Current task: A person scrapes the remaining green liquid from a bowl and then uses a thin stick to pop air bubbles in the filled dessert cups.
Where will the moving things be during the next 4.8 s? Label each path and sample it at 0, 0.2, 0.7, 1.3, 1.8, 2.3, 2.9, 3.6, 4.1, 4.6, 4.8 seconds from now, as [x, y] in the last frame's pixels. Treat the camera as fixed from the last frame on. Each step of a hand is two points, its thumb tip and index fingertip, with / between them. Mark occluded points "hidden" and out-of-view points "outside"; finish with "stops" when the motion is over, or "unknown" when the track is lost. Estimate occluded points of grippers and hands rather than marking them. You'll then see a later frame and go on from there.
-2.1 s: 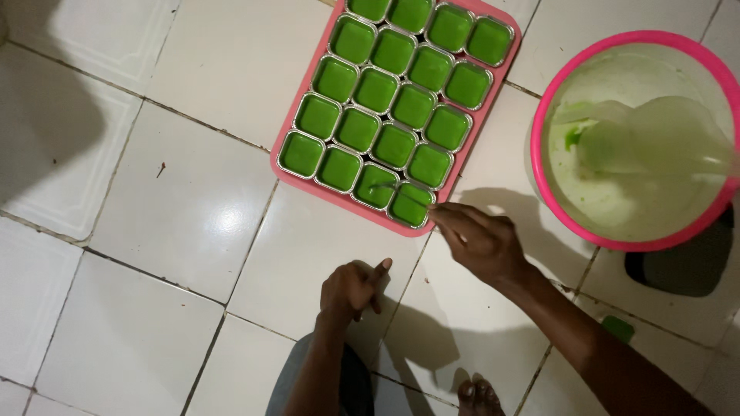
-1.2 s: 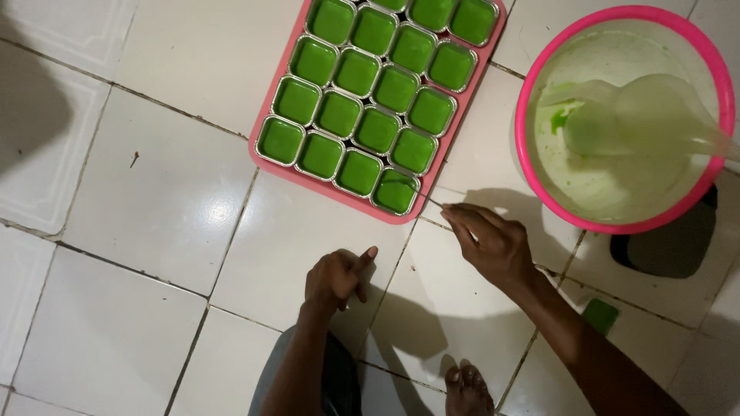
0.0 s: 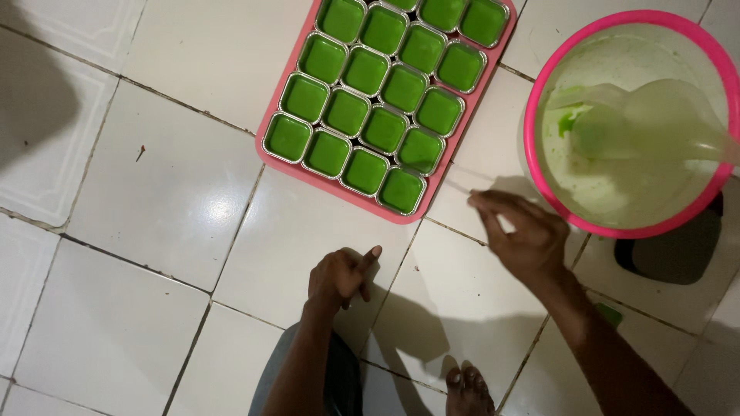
metal spoon: [456, 186] [457, 171] [456, 158] [473, 142] [473, 122] [463, 138] [475, 126] [456, 154] [491, 107] [497, 72] [501, 61]
right hand: [481, 204]/[477, 204] [477, 187]/[477, 187] [474, 172]/[474, 174] [495, 163]/[491, 162] [490, 136]/[490, 134] [484, 154]/[479, 150] [496, 142]/[493, 139] [477, 166]/[475, 163] [520, 126]/[520, 120] [522, 76]/[514, 84] [523, 64]/[515, 68]

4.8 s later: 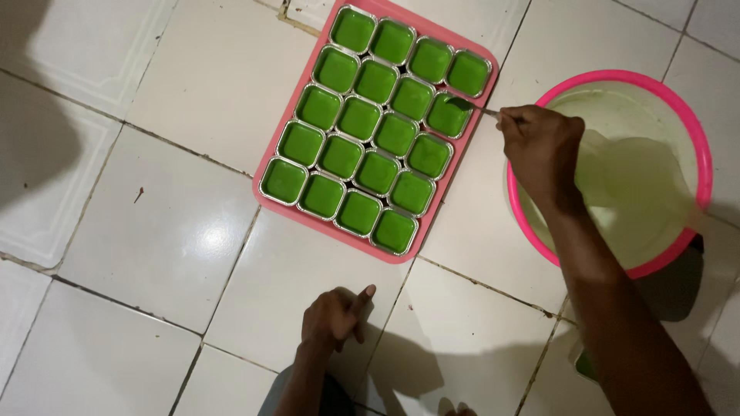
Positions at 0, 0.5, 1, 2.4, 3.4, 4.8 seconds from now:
metal spoon: [486, 111] [476, 127] [495, 87] [462, 64] [436, 113] [459, 127]
right hand: [506, 114]/[499, 118] [494, 134]/[490, 142] [515, 89]/[527, 125] [479, 69]/[479, 81] [457, 122]/[453, 118] [472, 143]/[476, 134]

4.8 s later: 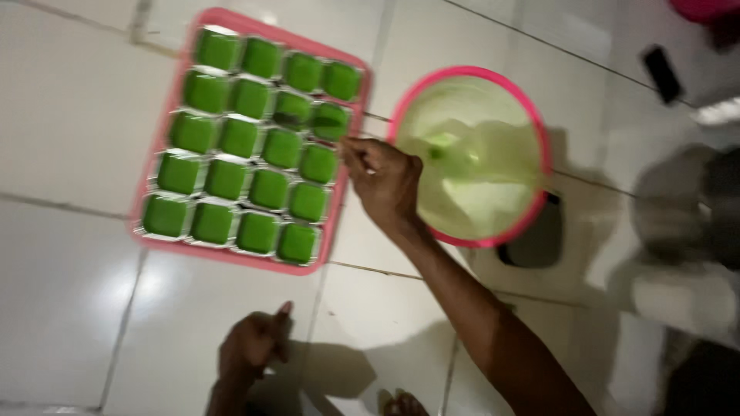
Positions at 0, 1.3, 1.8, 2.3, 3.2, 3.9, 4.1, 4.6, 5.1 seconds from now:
metal spoon: [326, 136] [521, 344] [527, 346] [528, 343] [527, 349] [564, 224] [518, 166] [488, 171] [488, 171]
left hand: [293, 300]/[287, 361] [283, 301]/[268, 358] [282, 301]/[268, 358] [282, 301]/[271, 358] [280, 305]/[270, 358] [286, 303]/[271, 352] [287, 304]/[276, 354] [121, 196]/[142, 235] [150, 138]/[155, 154]
right hand: [341, 149]/[344, 141] [530, 367]/[533, 360] [535, 370]/[539, 362] [539, 367]/[543, 362] [542, 377]/[543, 370] [590, 249]/[593, 246] [532, 170]/[538, 170] [391, 255]/[386, 236] [347, 178]/[348, 181]

